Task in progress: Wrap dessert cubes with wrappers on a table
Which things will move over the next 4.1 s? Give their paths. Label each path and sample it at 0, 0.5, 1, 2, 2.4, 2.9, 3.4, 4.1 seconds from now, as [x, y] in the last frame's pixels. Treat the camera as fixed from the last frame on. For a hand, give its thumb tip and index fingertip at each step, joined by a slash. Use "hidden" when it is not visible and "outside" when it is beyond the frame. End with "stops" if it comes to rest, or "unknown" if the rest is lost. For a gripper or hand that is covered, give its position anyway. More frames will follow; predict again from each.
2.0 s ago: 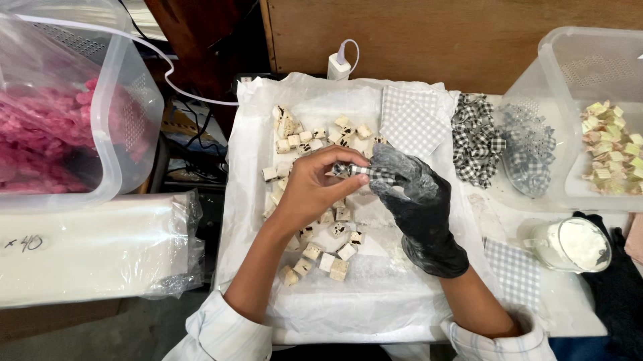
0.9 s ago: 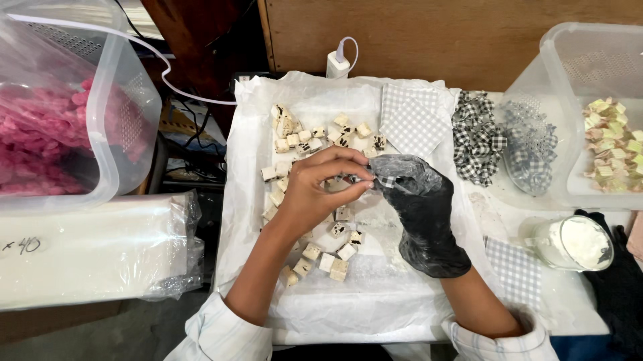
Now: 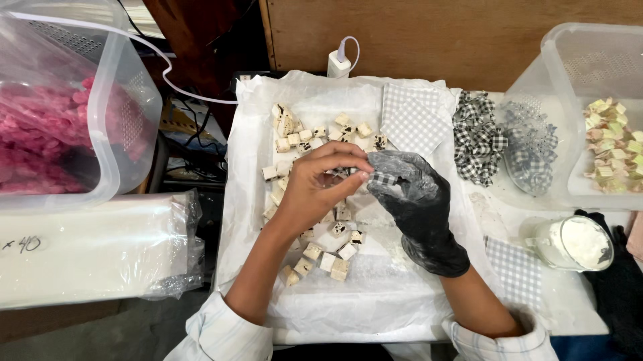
dessert cube in black-and-white checkered wrapper: [362, 173] [361, 177] [361, 177] [367, 182] [371, 166] [369, 158] [369, 176] [355, 176]
left hand: [366, 178]/[370, 167] [369, 181]/[373, 170] [372, 190]/[373, 169] [373, 193]/[378, 179] [363, 180]/[367, 172] [357, 170]/[361, 155] [365, 186]/[375, 175] [365, 191]/[368, 168]
right hand: [362, 188]/[391, 156] [375, 191]/[399, 165] [424, 183]/[421, 178] [402, 185]/[395, 171] [393, 181]/[395, 159] [373, 177]/[375, 164] [382, 188]/[386, 177] [384, 195]/[394, 163]

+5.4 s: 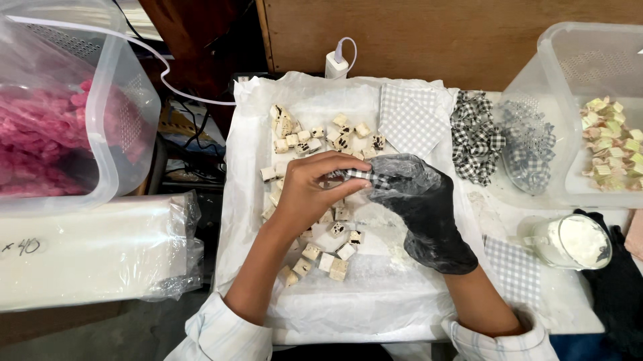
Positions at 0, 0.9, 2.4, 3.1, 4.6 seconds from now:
left hand: [368, 187]/[370, 167] [366, 185]/[367, 165] [359, 170]/[367, 163] [363, 181]/[366, 168] [372, 188]/[374, 165]
right hand: [391, 186]/[390, 170] [414, 161]/[396, 162] [375, 191]/[389, 166] [403, 164]/[393, 168] [414, 185]/[421, 181]

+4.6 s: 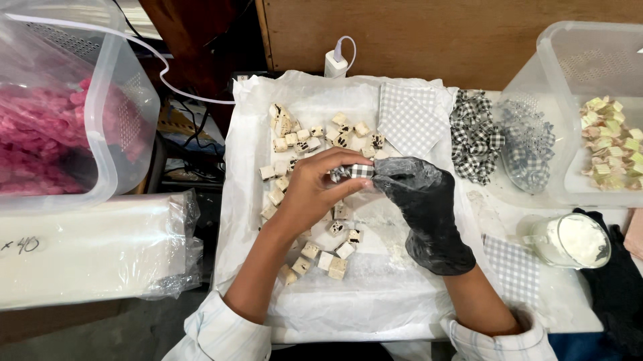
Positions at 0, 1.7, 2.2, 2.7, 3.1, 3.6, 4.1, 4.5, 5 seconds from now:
right hand: [415, 184]/[421, 180] [387, 189]/[389, 183] [412, 198]/[409, 187] [395, 193]/[390, 168] [368, 198]/[387, 164] [367, 181]/[379, 172] [370, 188]/[376, 183] [387, 179]/[392, 171] [371, 189]/[380, 167]

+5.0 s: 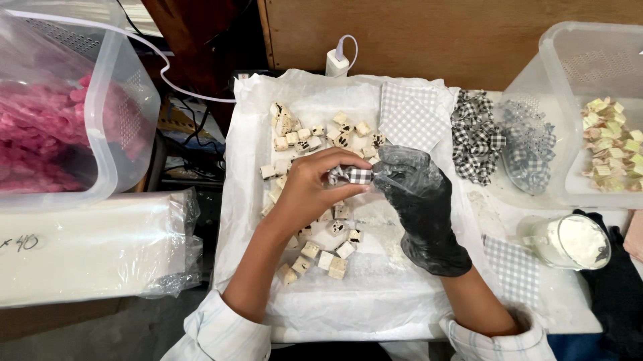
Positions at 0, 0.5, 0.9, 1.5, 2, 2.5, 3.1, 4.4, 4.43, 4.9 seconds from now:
dessert cube in black-and-white checkered wrapper: [359, 176] [356, 176] [352, 179] [361, 173] [357, 176] [367, 173] [365, 176] [371, 176] stops
left hand: [365, 190]/[369, 166] [364, 190]/[364, 182] [363, 188]/[364, 186] [368, 191]/[368, 168] [366, 184]/[369, 171] [374, 189]/[374, 165] [374, 183]/[370, 165] [373, 192]/[374, 160] stops
right hand: [371, 189]/[380, 168] [370, 181]/[386, 168] [370, 186]/[378, 171] [374, 182]/[400, 163] [382, 182]/[388, 173] [397, 177]/[403, 158] [379, 183]/[409, 163] [388, 181]/[404, 168] [390, 184]/[406, 171] [397, 198]/[403, 193]

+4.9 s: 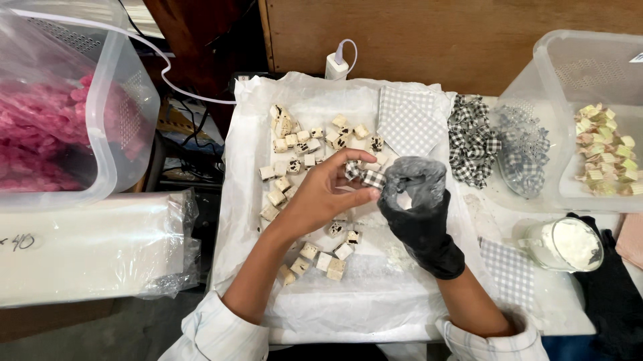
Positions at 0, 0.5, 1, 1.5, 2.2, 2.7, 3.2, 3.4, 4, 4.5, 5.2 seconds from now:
dessert cube in black-and-white checkered wrapper: [372, 178] [362, 175] [368, 179] [354, 159] [359, 165] [359, 173] [363, 176] [359, 176] [366, 179] [360, 171] [361, 175]
left hand: [375, 196]/[373, 160] [373, 196]/[370, 168] [375, 198]/[374, 164] [362, 176]/[353, 160] [363, 178]/[353, 163] [361, 176]/[360, 160] [370, 194]/[371, 167] [368, 193]/[363, 175] [372, 198]/[376, 169] [363, 185]/[363, 161] [368, 187]/[370, 166]
right hand: [395, 200]/[402, 195] [397, 197]/[415, 178] [380, 188]/[402, 166] [363, 184]/[385, 161] [374, 176]/[386, 165] [368, 181]/[384, 172] [367, 183]/[386, 167] [362, 185]/[380, 171] [376, 188]/[393, 160] [387, 191]/[407, 158] [367, 185]/[380, 168]

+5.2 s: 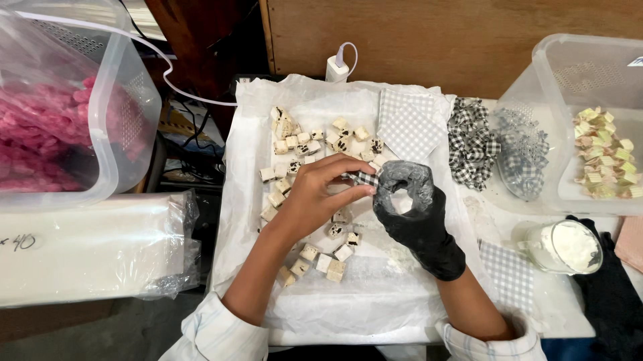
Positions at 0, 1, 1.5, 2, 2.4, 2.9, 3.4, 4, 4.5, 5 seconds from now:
right hand: [371, 189]/[384, 173] [370, 188]/[381, 176] [380, 199]/[386, 191] [363, 185]/[384, 168] [378, 186]/[388, 179] [380, 185]/[391, 171] [381, 186]/[396, 162] [383, 187]/[391, 177] [381, 184]/[396, 168] [388, 184]/[396, 176]

